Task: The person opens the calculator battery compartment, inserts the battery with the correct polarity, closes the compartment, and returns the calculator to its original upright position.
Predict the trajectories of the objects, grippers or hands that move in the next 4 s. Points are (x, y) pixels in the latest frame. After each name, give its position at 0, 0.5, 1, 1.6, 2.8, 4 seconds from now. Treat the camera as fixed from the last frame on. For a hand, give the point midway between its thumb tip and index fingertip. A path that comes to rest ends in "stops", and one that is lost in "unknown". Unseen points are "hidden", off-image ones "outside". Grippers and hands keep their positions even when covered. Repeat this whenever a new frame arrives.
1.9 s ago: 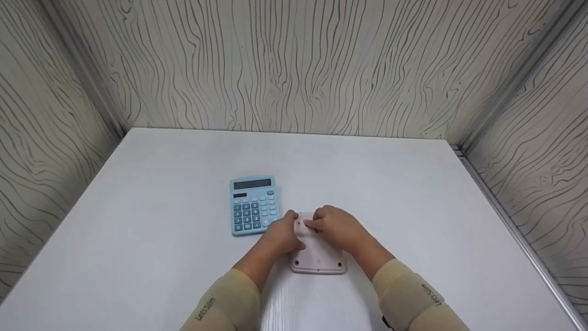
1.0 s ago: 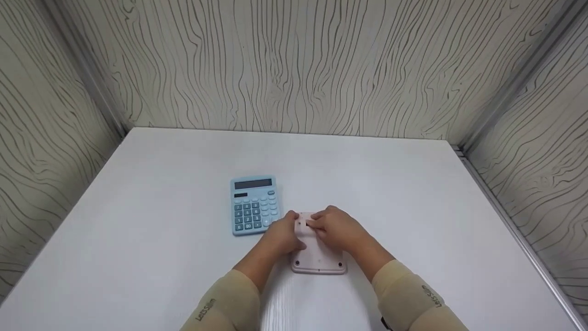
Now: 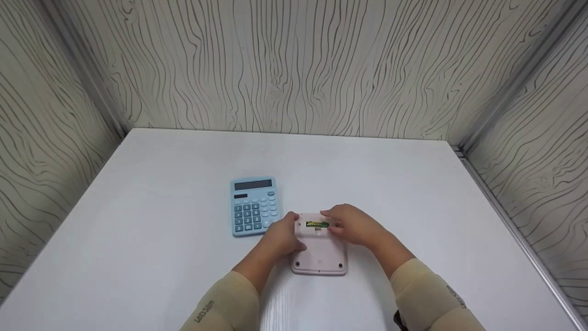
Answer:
pink battery cover: hidden (347, 227) (347, 225) (350, 221) (314, 217) (311, 223)
right hand: (332, 229) (354, 229) (355, 238) (363, 231) (327, 233) (323, 237)

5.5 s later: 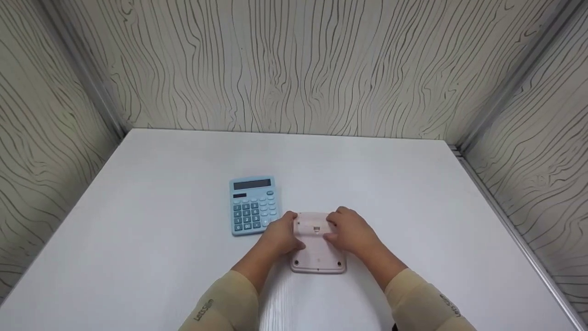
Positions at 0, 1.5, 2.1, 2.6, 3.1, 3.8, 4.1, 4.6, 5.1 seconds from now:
pink calculator: (318, 243) (319, 240) (322, 227) (324, 224) (325, 220) (327, 213) (323, 212) (319, 211) (305, 208)
pink battery cover: (317, 223) (318, 221) (322, 208) (323, 205) hidden hidden hidden hidden hidden
left hand: (309, 237) (307, 240) (310, 226) (318, 223) (326, 220) (324, 207) (324, 210) (323, 209) (309, 207)
right hand: (332, 236) (339, 233) (343, 220) (338, 210) (331, 207) (333, 204) (332, 201) (328, 198) (322, 203)

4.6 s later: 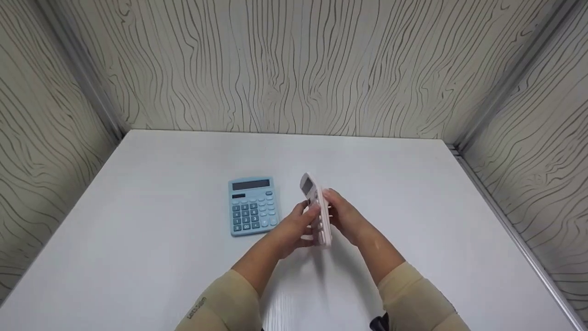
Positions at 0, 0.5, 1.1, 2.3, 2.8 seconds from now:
pink calculator: (318, 211) (304, 208) (311, 203) (320, 215) (321, 210)
left hand: (322, 209) (307, 207) (307, 205) (310, 215) (308, 207)
right hand: (326, 198) (321, 203) (337, 199) (348, 225) (349, 221)

